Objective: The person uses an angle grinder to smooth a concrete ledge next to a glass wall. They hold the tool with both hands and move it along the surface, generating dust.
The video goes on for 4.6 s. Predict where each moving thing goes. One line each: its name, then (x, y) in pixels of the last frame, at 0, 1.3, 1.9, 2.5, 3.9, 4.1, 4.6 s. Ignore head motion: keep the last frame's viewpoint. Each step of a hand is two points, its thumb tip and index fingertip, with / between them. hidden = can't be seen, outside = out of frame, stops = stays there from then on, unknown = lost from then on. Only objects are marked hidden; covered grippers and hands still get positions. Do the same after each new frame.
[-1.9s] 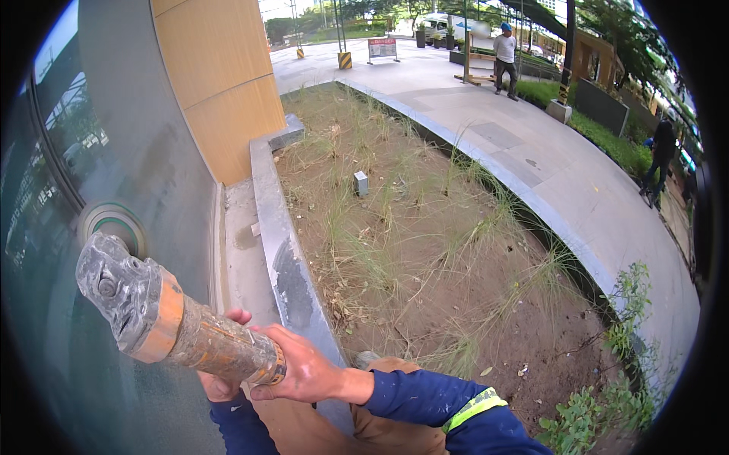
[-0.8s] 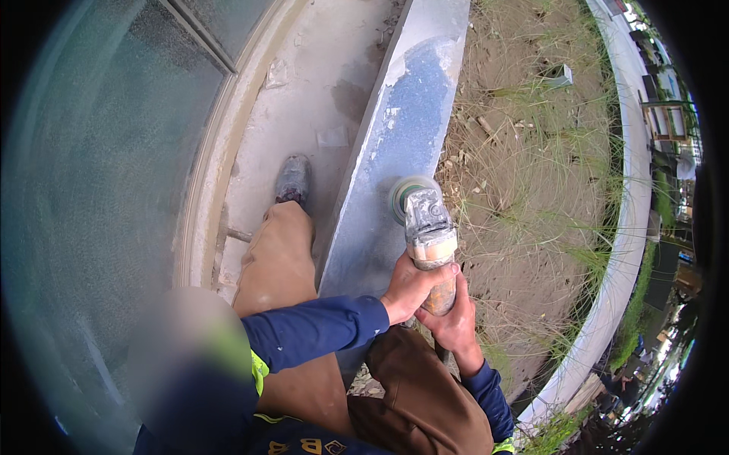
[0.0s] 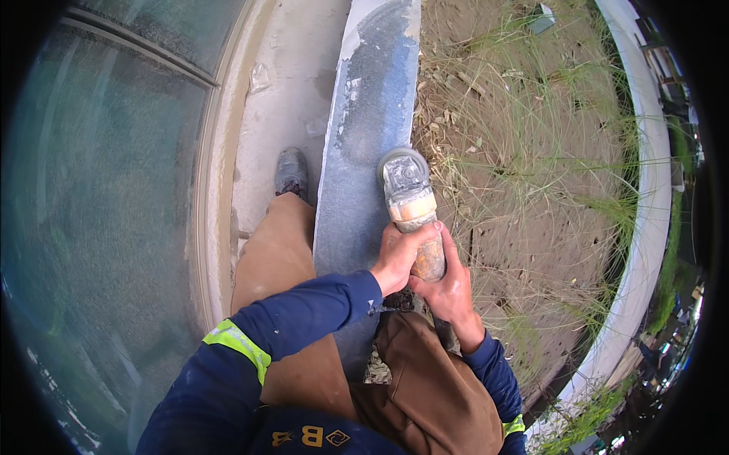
dusty orange angle grinder: (412, 209) (419, 198) (404, 209) (423, 202) (418, 206) (428, 206) (426, 213)
left hand: (437, 227)/(435, 219) (440, 215)/(438, 209) (431, 220)/(429, 216) (445, 220)/(432, 201) (441, 223)/(434, 211) (447, 225)/(441, 208) (447, 231)/(444, 217)

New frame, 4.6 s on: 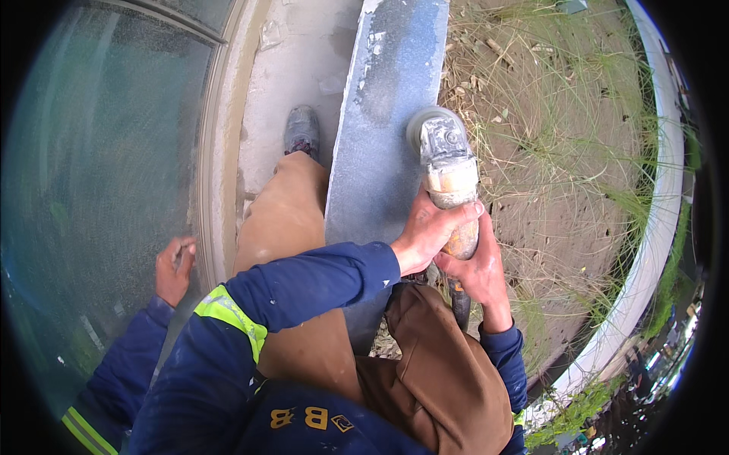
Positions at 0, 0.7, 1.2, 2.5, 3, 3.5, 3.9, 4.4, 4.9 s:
dusty orange angle grinder: (452, 182) (420, 210) (440, 211) (433, 216) (429, 217) (501, 180) (468, 213) (464, 210) (461, 211)
left hand: (475, 205)/(470, 189) (446, 228)/(442, 214) (464, 227)/(456, 212) (457, 232)/(452, 217) (458, 233)/(455, 218) (516, 217)/(500, 170) (487, 237)/(477, 208) (480, 235)/(476, 210) (480, 235)/(477, 213)
right hand: (439, 255)/(472, 197) (427, 280)/(449, 210) (434, 273)/(463, 210) (430, 275)/(457, 213) (429, 278)/(455, 214) (466, 250)/(509, 195) (446, 275)/(482, 220) stops

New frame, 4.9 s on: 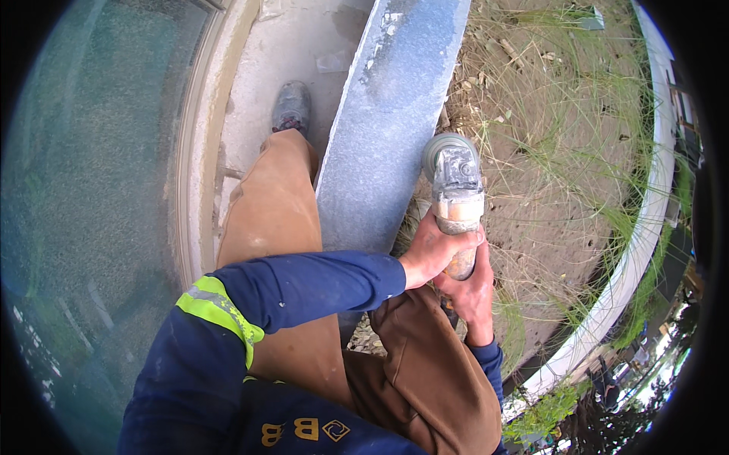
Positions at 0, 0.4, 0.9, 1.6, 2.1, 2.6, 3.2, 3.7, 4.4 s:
dusty orange angle grinder: (458, 209) (462, 212) (458, 203) (461, 205) (450, 205) (462, 201) (452, 198) (449, 200) (457, 226)

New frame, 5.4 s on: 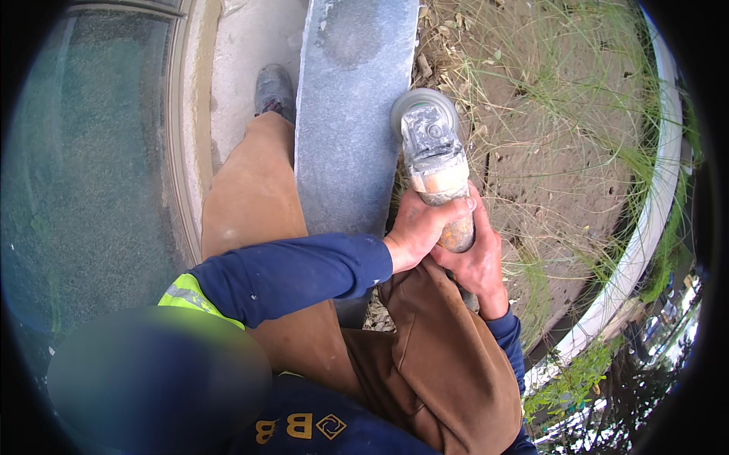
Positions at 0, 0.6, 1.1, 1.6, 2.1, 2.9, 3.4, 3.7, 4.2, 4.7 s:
dusty orange angle grinder: (440, 176) (442, 173) (447, 172) (446, 176) (452, 175) (449, 176) (434, 172) (419, 175) (429, 169) (422, 175)
left hand: (470, 204)/(467, 189) (470, 198)/(469, 182) (474, 195)/(469, 178) (476, 204)/(461, 176) (479, 204)/(464, 175) (476, 205)/(460, 173) (461, 196)/(452, 176) (452, 199)/(441, 177) (458, 193)/(446, 171) (454, 198)/(445, 174)
right hand: (433, 245)/(469, 181) (432, 241)/(471, 176) (433, 240)/(469, 177) (433, 247)/(464, 185) (436, 244)/(471, 184) (434, 246)/(469, 181) (425, 243)/(461, 175) (419, 246)/(449, 176) (422, 242)/(454, 173) (421, 247)/(449, 176)

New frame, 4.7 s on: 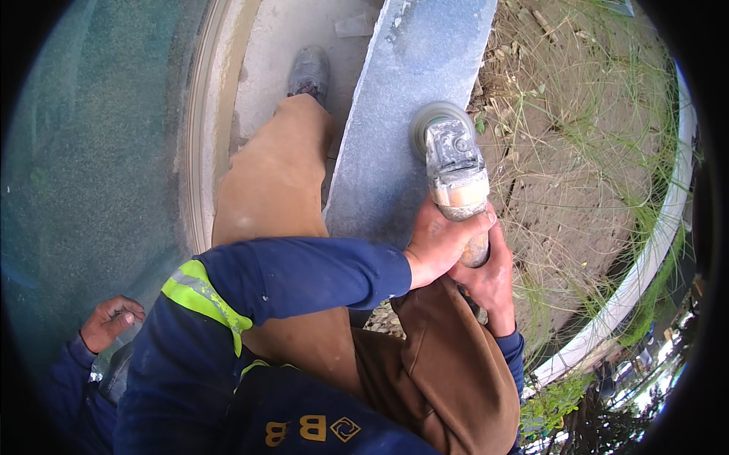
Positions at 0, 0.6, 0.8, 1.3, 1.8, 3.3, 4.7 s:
dusty orange angle grinder: (460, 191) (476, 189) (503, 187) (523, 177) (469, 140) (462, 130) (472, 145)
left hand: (488, 219)/(481, 194) (501, 217)/(493, 191) (522, 222)/(505, 186) (536, 215)/(512, 165) (500, 168)/(483, 140) (498, 155)/(484, 140) (505, 170)/(482, 146)
right hand: (446, 259)/(483, 197) (454, 255)/(497, 199) (466, 253)/(516, 201) (471, 245)/(536, 194) (453, 217)/(493, 155) (453, 225)/(493, 164) (459, 249)/(493, 190)

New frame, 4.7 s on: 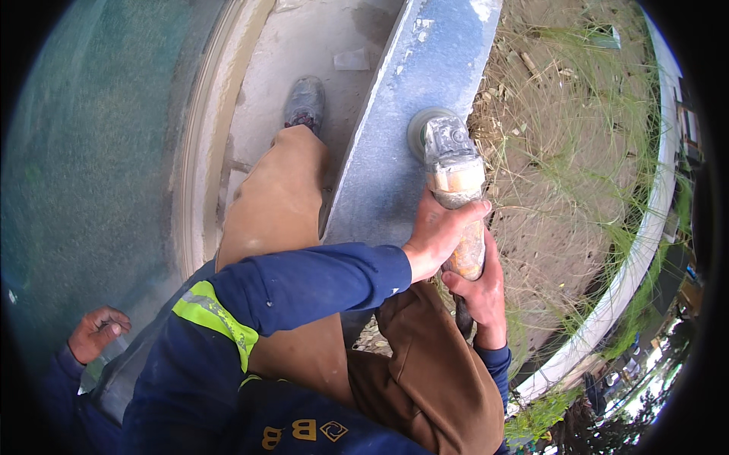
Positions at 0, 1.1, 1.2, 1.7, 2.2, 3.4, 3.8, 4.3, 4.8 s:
dusty orange angle grinder: (457, 183) (448, 185) (434, 179) (447, 181) (460, 190) (445, 190) (447, 192) (444, 185) (453, 174)
left hand: (485, 206)/(465, 184) (476, 195)/(467, 190) (466, 192)/(455, 185) (476, 193)/(468, 186) (485, 199)/(475, 190) (473, 200)/(465, 191) (474, 204)/(462, 193) (474, 196)/(463, 186) (484, 188)/(473, 177)

